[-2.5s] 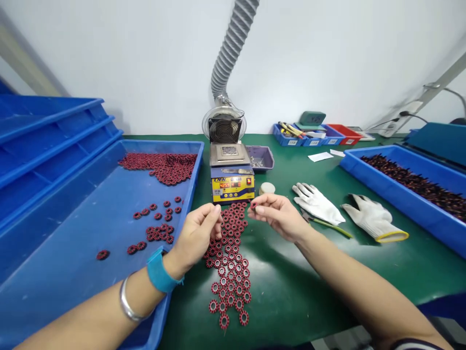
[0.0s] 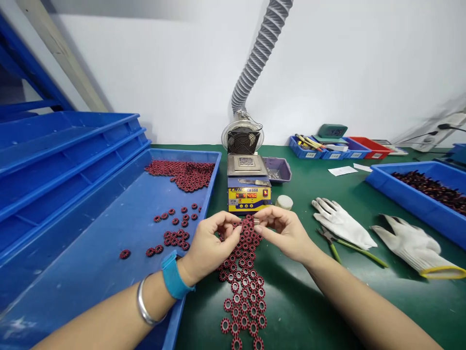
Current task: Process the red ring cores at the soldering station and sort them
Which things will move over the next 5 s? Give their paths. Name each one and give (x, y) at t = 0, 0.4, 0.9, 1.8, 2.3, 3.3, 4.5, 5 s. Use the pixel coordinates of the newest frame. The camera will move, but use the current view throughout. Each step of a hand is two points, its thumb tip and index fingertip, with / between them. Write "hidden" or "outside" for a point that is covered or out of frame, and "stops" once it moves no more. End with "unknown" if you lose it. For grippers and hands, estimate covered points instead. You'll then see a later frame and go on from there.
red wire-wound ring core: (248, 222) (248, 225) (247, 229) (252, 230) (249, 231) (255, 222) (249, 149) (245, 156)
left hand: (240, 227)/(241, 226) (239, 227)/(239, 233) (243, 234)/(239, 231) (243, 244)/(238, 250) (245, 233)/(239, 240) (243, 239)/(234, 242) (246, 237)/(241, 241) (248, 244)/(243, 248)
right hand: (255, 229)/(255, 220) (253, 233)/(253, 226) (254, 239)/(252, 230) (255, 239)/(254, 231) (253, 240)/(252, 232) (255, 233)/(257, 223) (252, 147)/(255, 148) (247, 155)/(248, 148)

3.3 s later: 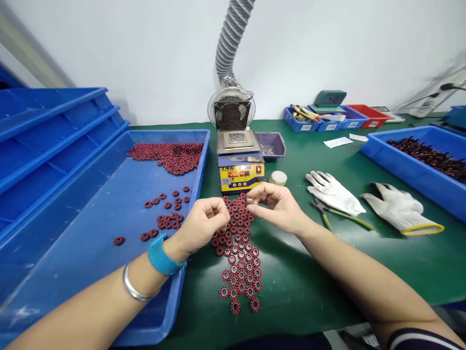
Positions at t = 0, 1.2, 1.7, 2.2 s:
red wire-wound ring core: (246, 199) (239, 123) (235, 132) (232, 135)
left hand: (234, 217)/(226, 221) (238, 215)/(233, 219) (240, 221)/(235, 226) (237, 212)/(233, 211)
right hand: (246, 211)/(249, 201) (241, 121)/(245, 121) (236, 131)/(238, 122) (229, 137)/(233, 137)

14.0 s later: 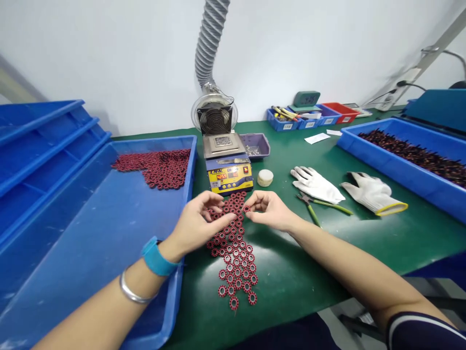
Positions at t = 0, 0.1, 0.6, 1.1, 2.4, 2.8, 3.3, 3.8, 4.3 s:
red wire-wound ring core: (245, 209) (238, 212) (227, 214) (233, 204) (230, 206) (230, 207) (230, 207) (230, 209) (231, 213)
left hand: (235, 214)/(224, 203) (242, 225)/(229, 208) (230, 211)/(221, 223) (212, 192)/(213, 203) (227, 207)/(223, 212) (226, 212)/(221, 210) (224, 206)/(222, 211) (227, 208)/(223, 216) (231, 213)/(225, 220)
right hand: (244, 216)/(248, 208) (236, 220)/(240, 211) (226, 226)/(227, 216) (232, 215)/(232, 208) (232, 215)/(232, 207) (232, 216)/(233, 208) (233, 217)/(232, 210) (234, 218)/(232, 212) (236, 221)/(232, 215)

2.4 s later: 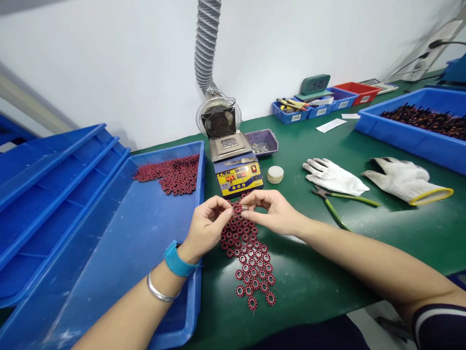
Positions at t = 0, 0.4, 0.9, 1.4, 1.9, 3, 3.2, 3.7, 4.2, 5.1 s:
red wire-wound ring core: (238, 207) (238, 208) (238, 209) (238, 210) (239, 214) (239, 209) (238, 210) (239, 214) (240, 210) (247, 193)
left hand: (235, 209)/(231, 213) (235, 213)/(230, 211) (232, 208)/(230, 213) (235, 209)/(233, 218) (239, 214)/(235, 222) (238, 210)/(233, 216) (238, 210)/(232, 216) (236, 210)/(233, 217) (231, 205)/(228, 211) (223, 199)/(221, 207)
right hand: (241, 216)/(241, 208) (241, 217)/(241, 209) (241, 218)/(241, 211) (243, 219)/(241, 213) (245, 222)/(241, 216) (241, 218)/(240, 212) (242, 220)/(240, 214) (243, 224)/(240, 217) (243, 220)/(242, 213) (248, 198)/(246, 193)

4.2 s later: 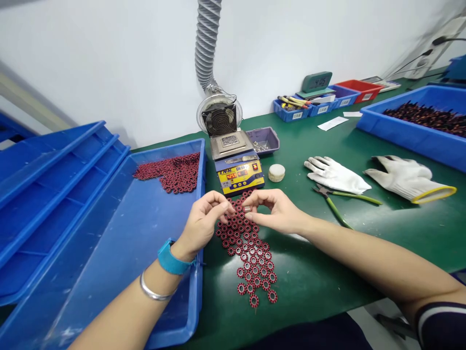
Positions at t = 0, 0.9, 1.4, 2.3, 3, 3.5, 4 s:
red wire-wound ring core: (242, 208) (249, 191) (230, 124) (222, 137) (209, 186) (162, 190) hidden
left hand: (233, 203)/(229, 209) (224, 197)/(222, 205) (242, 222)/(239, 223) (245, 230)/(238, 230) (212, 189)/(213, 192) (169, 187)/(165, 192) (173, 187)/(164, 192)
right hand: (245, 218)/(244, 211) (250, 196)/(248, 190) (230, 126)/(228, 124) (223, 135)/(221, 134) (207, 192)/(210, 184) (262, 198)/(264, 194) (255, 206)/(258, 202)

